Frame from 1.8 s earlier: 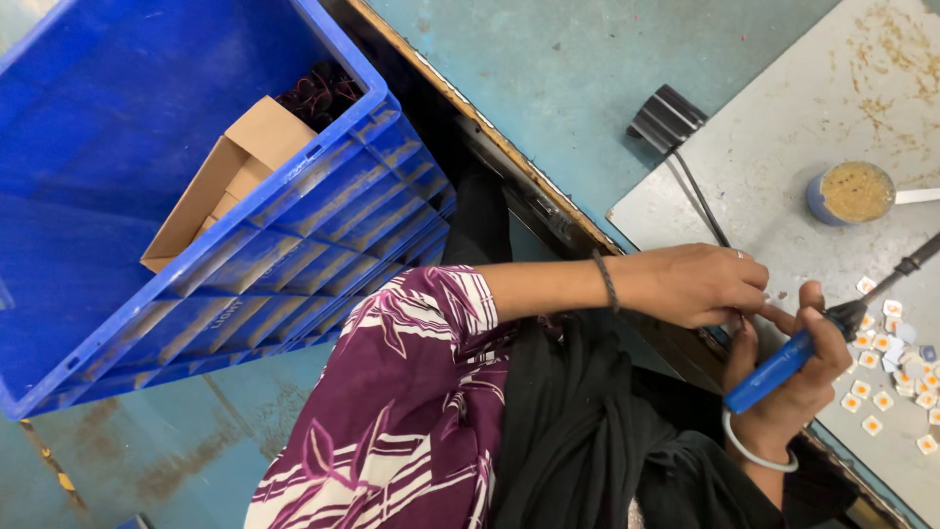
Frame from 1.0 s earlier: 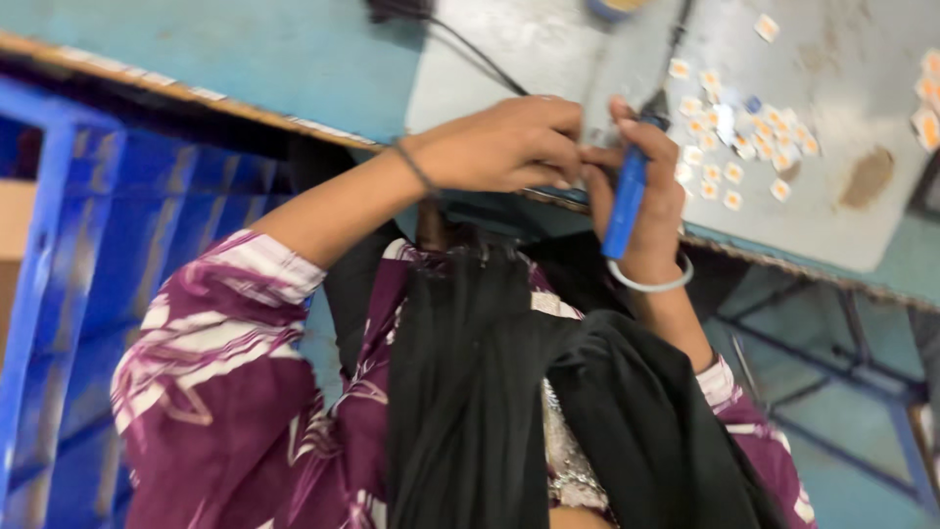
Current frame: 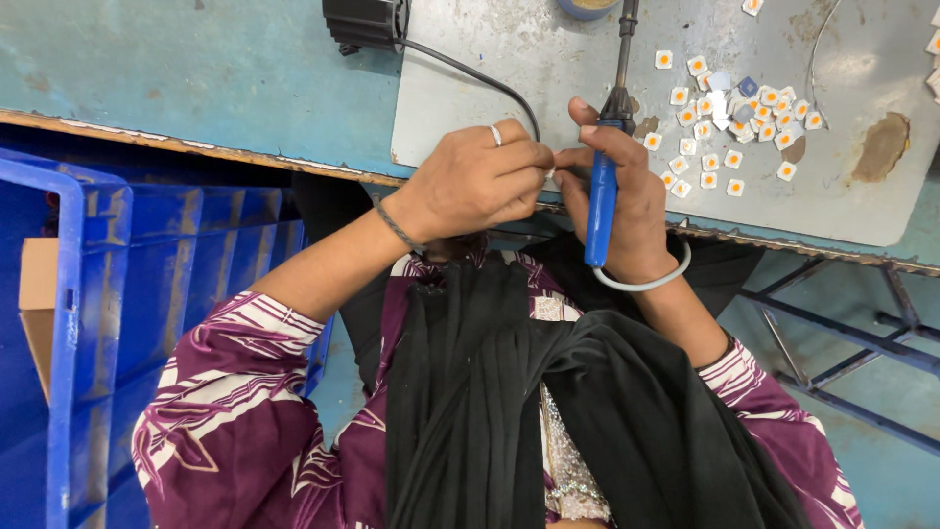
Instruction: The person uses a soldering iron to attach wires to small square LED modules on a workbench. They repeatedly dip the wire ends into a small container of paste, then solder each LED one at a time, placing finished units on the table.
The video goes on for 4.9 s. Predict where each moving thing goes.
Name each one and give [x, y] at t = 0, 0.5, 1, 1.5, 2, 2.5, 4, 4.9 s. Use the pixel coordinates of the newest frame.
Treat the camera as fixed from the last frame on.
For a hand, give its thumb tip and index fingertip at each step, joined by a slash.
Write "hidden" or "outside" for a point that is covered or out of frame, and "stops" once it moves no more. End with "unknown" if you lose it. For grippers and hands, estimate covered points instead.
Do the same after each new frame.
blue-handled soldering iron: [613, 129] [629, 128] [628, 136] [613, 136] [610, 130] [621, 128] [682, 209] [815, 223]
black finned lamp housing with cable: [364, 19] [369, 15] [376, 8] [381, 0] [384, 3] [385, 12] [382, 10] [390, 16]
left hand: [535, 185]/[523, 180] [533, 183]/[522, 181] [536, 179]/[527, 175] [543, 166]/[536, 160] [528, 175]/[522, 173] [526, 178]/[526, 170] [519, 178]/[520, 168] [525, 187]/[536, 177]
right hand: [560, 170]/[593, 135] [563, 169]/[604, 135] [560, 178]/[605, 147] [549, 170]/[588, 147] [554, 165]/[586, 137] [568, 164]/[599, 132] [675, 203]/[674, 187] [864, 222]/[841, 220]

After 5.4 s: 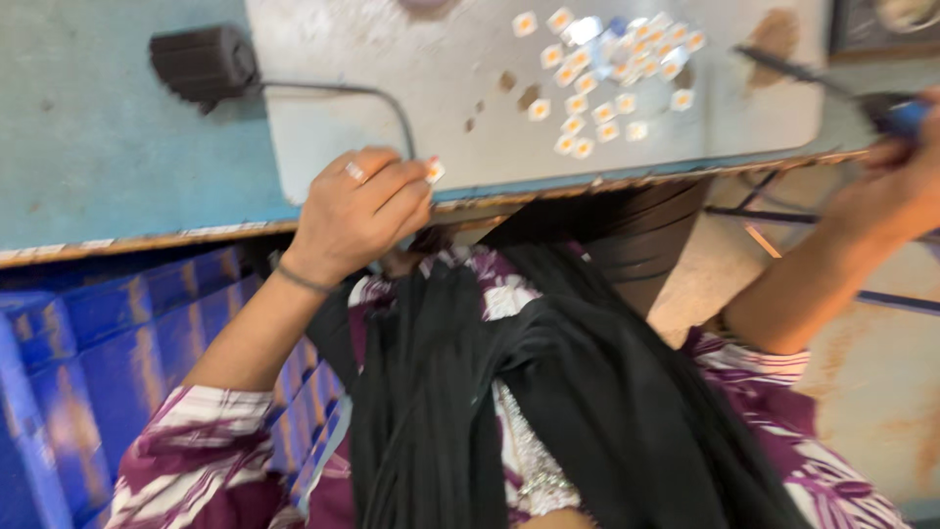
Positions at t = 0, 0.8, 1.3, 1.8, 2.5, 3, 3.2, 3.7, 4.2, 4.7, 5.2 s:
blue-handled soldering iron: [896, 115] [832, 130] [829, 129] [864, 125] [620, 174] [564, 179] [558, 180] [580, 175] [558, 183] [559, 186] [548, 187]
black finned lamp housing with cable: [203, 66] [195, 92] [193, 92] [186, 94] [208, 118] [212, 121] [213, 121] [216, 121] [209, 117] stops
small white and orange square LED module: [433, 170] [425, 191] [426, 191] [420, 192] [423, 183] stops
left hand: [421, 196]/[419, 185] [414, 214]/[410, 211] [413, 213]/[410, 209] [413, 212]/[404, 212] [411, 198]/[406, 196] [412, 187]/[397, 198] [411, 188]/[397, 197] stops
right hand: [903, 119]/[898, 127] [872, 115]/[858, 127] [867, 115]/[854, 126] [926, 101]/[887, 113] [647, 157]/[640, 161] [568, 167]/[574, 166] [561, 166]/[570, 164] [587, 162]/[594, 156] [554, 172]/[560, 160] [558, 175]/[566, 161] [542, 177]/[552, 168]

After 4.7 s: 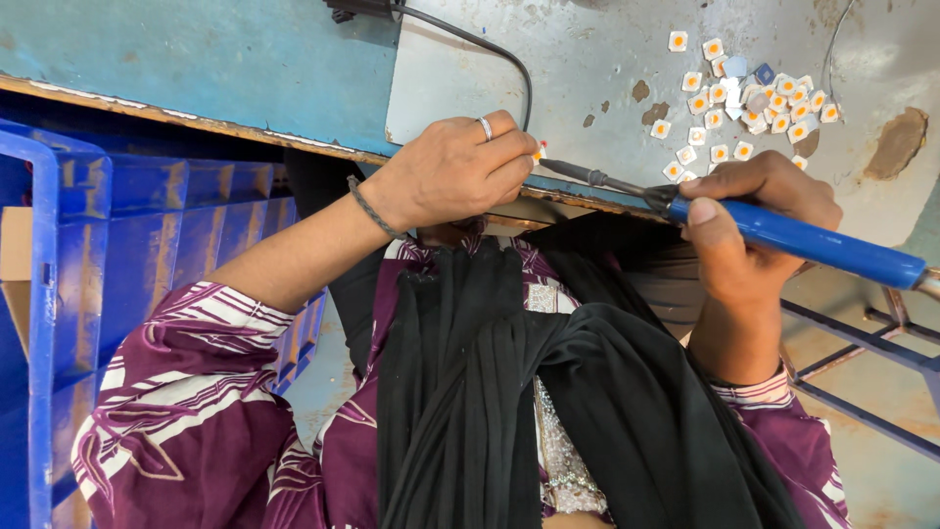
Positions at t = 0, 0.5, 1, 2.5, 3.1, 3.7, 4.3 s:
blue-handled soldering iron: [690, 210] [677, 207] [692, 204] [690, 198] [893, 204] [902, 196] [879, 191]
black finned lamp housing with cable: [363, 6] [359, 3] [365, 1] outside outside [384, 4] outside
small white and orange square LED module: [539, 153] [539, 151] [540, 150] [541, 147] [591, 138] [577, 135] hidden
left hand: [517, 168]/[514, 161] [518, 162]/[514, 158] [521, 162]/[516, 158] [514, 163]/[514, 155] [507, 121]/[560, 64] [510, 151]/[498, 125] outside
right hand: [700, 199]/[705, 187] [680, 195]/[685, 189] [697, 194]/[702, 185] [692, 187]/[696, 179] [910, 238]/[933, 202] [853, 234]/[896, 195] [843, 224]/[892, 182]

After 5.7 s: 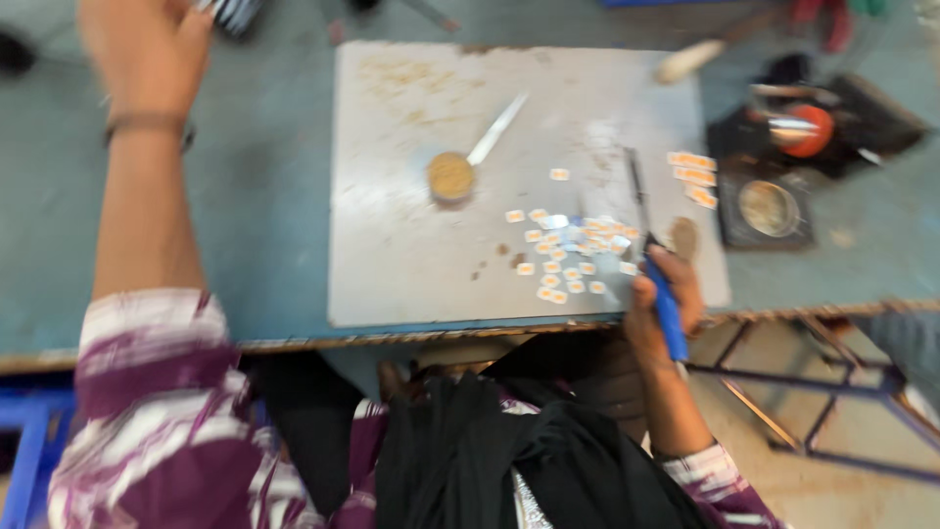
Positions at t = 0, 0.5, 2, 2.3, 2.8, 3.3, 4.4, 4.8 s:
blue-handled soldering iron: [652, 259] [652, 249] [645, 256] [646, 264] [651, 261] [647, 250] [654, 283] [654, 289]
black finned lamp housing with cable: hidden [358, 98] [294, 131] [286, 126] [307, 105] [135, 148] [251, 166] [249, 182]
left hand: [231, 5]/[209, 11] [357, 128]/[353, 108] [428, 164]/[426, 163] [416, 153]/[417, 143] [295, 137]/[287, 122] [164, 82]/[163, 73] [429, 170]/[421, 169] [433, 200]/[419, 200]
right hand: [637, 283]/[656, 253] [633, 264]/[656, 242] [629, 284]/[653, 255] [628, 293]/[651, 267] [634, 286]/[654, 259] [628, 272]/[651, 247] [645, 308]/[663, 278] [650, 319]/[671, 294]

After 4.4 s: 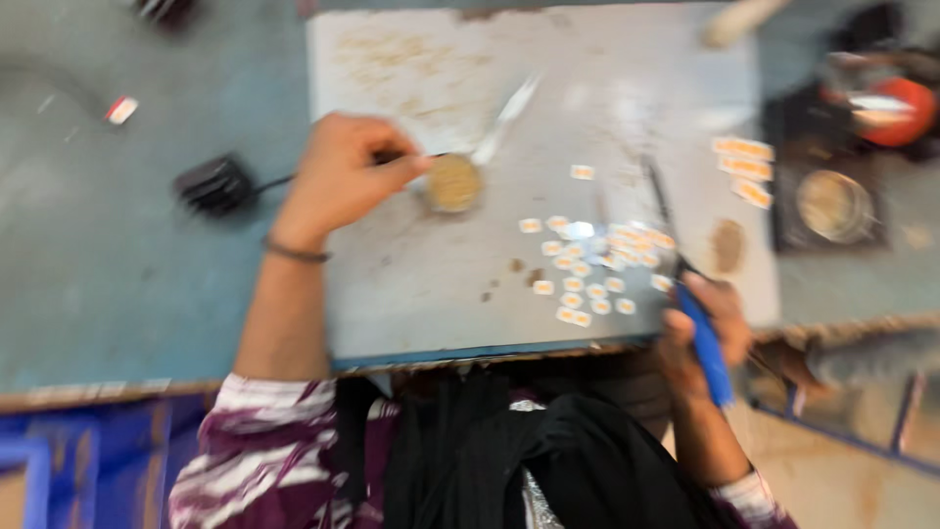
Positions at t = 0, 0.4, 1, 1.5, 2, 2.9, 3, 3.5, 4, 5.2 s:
black finned lamp housing with cable: [216, 187] [222, 198] [238, 195] [237, 196] [233, 198] [248, 176] stops
left hand: [421, 167]/[412, 164] [429, 197]/[414, 197] [429, 203]/[410, 202] [421, 197]/[412, 199] [428, 194]/[413, 196] [424, 194]/[412, 195] [424, 195]/[410, 197] [414, 209]/[400, 206] [417, 210]/[401, 208] [423, 199]/[413, 200]
right hand: [672, 318]/[695, 279] [677, 329]/[704, 296] [676, 323]/[699, 295] [676, 328]/[701, 300] [677, 329]/[697, 303] [673, 326]/[694, 300] stops

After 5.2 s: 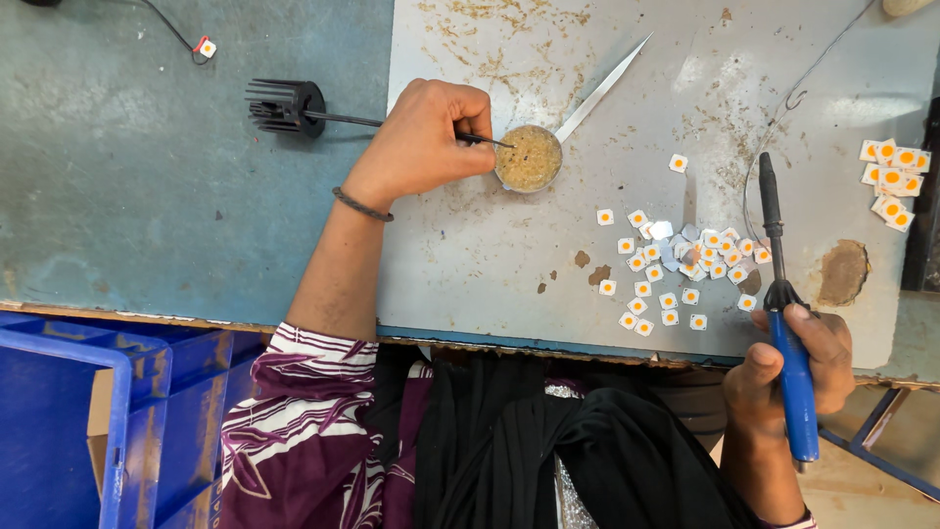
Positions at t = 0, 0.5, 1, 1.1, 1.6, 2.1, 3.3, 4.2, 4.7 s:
blue-handled soldering iron: [783, 306] [782, 304] [789, 309] [794, 308] [795, 297] [817, 294] [622, 260] outside outside
black finned lamp housing with cable: [288, 109] [287, 104] [264, 114] [256, 114] [185, 171] [319, 148] [321, 208] [349, 207] [358, 186]
small white and orange square LED module: [607, 287] [607, 287] [607, 287] [607, 287] [607, 287] [607, 287] [569, 271] [578, 270] [578, 270]
left hand: [485, 150]/[474, 149] [485, 154]/[473, 152] [479, 152]/[468, 151] [476, 148]/[465, 148] [378, 90]/[364, 98] [496, 80]/[493, 74] [537, 310]/[533, 309] [547, 298]/[544, 297] [552, 291]/[550, 292]
right hand: [763, 350]/[796, 314] [760, 346]/[795, 314] [767, 356]/[802, 317] [768, 355]/[804, 316] [758, 334]/[796, 292] [790, 317]/[833, 286] [590, 275]/[599, 280] outside outside

